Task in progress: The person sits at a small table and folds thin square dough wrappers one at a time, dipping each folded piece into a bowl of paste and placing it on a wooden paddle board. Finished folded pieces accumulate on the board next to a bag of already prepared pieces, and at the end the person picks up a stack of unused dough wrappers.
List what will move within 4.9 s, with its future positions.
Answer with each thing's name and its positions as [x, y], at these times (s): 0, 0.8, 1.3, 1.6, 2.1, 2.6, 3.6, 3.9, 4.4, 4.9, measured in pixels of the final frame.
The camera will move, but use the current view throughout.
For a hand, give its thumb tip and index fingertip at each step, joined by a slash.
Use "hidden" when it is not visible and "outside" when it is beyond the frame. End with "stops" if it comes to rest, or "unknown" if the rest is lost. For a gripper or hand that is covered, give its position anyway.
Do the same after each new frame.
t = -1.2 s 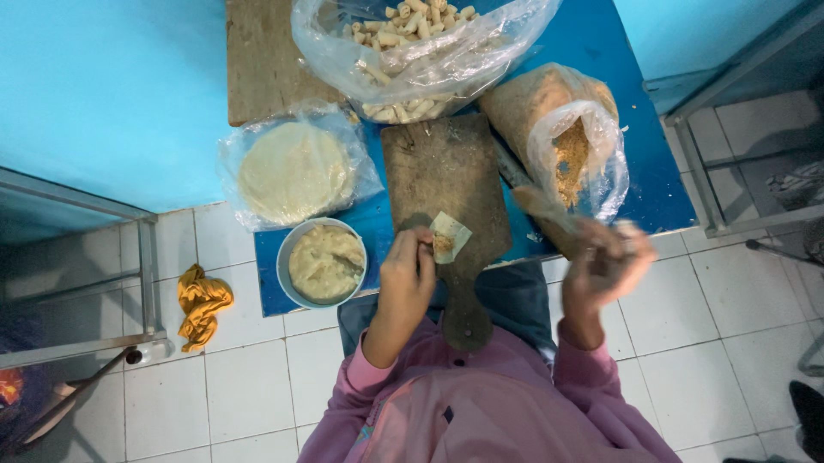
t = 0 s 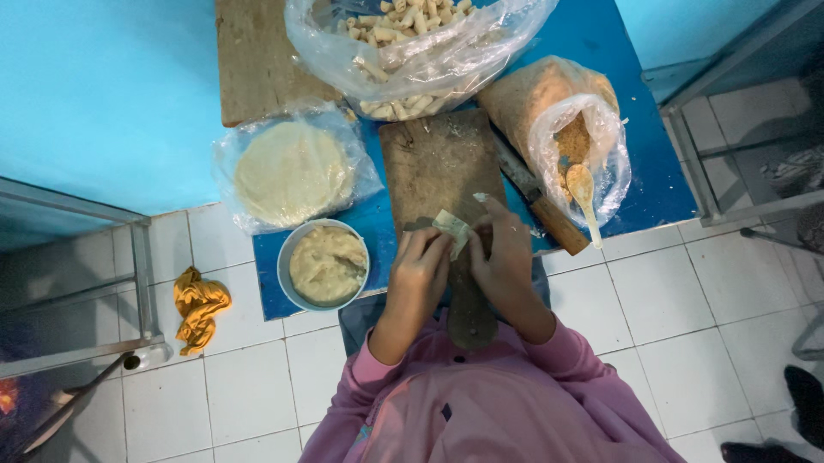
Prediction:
small square dough wrapper with filling: [451, 231] [444, 224] [444, 226] [444, 224] [444, 223] [443, 223] [440, 225] [441, 224] [439, 221] [439, 213]
left hand: [448, 249]/[448, 237] [446, 251]/[446, 233] [449, 265]/[446, 241] [447, 249]/[446, 237] [440, 241]/[443, 234] [440, 244]/[441, 234] [432, 233]/[433, 225] [432, 231]/[434, 225] [435, 230]/[436, 214] [433, 215]/[428, 192]
right hand: [474, 235]/[484, 200] [458, 252]/[474, 217] [462, 255]/[451, 233] [460, 255]/[461, 230] [458, 240]/[456, 211] [454, 242]/[456, 206] [450, 230]/[442, 200] [453, 235]/[449, 206] [455, 228]/[443, 197] [453, 220]/[446, 189]

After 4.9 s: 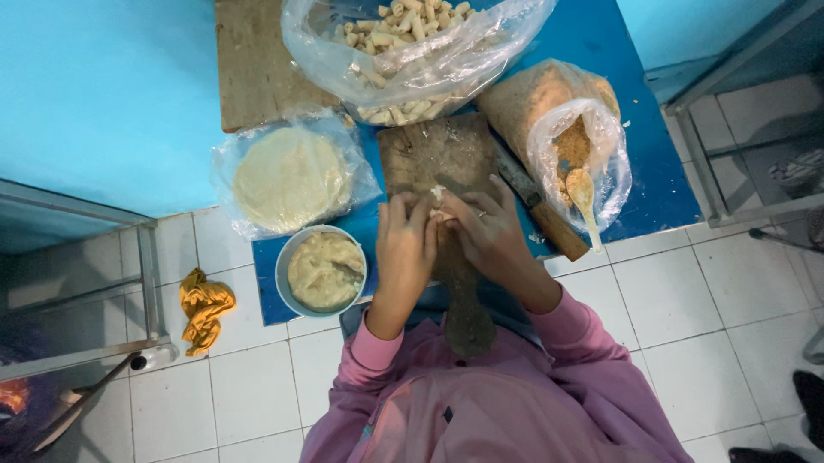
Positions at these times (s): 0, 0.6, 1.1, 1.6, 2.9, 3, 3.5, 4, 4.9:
small square dough wrapper with filling: [439, 216] [482, 169] hidden hidden hidden hidden hidden hidden hidden
clear plastic cover sheet: [294, 175] [294, 175] [294, 175] [319, 250] [315, 265] stops
left hand: [433, 218]/[429, 195] [384, 286]/[374, 270] [235, 179]/[177, 164] [257, 285]/[275, 272] [223, 332]/[196, 315] [218, 334]/[192, 319] [213, 340]/[186, 324] [223, 332]/[199, 314] [287, 322]/[296, 302]
right hand: [454, 223]/[446, 192] [486, 178]/[517, 110] [406, 59]/[392, 13] [366, 134]/[348, 6] [696, 228]/[818, 183] [683, 234]/[788, 192] [703, 219]/[766, 202] [788, 258]/outside [350, 197]/[260, 171]

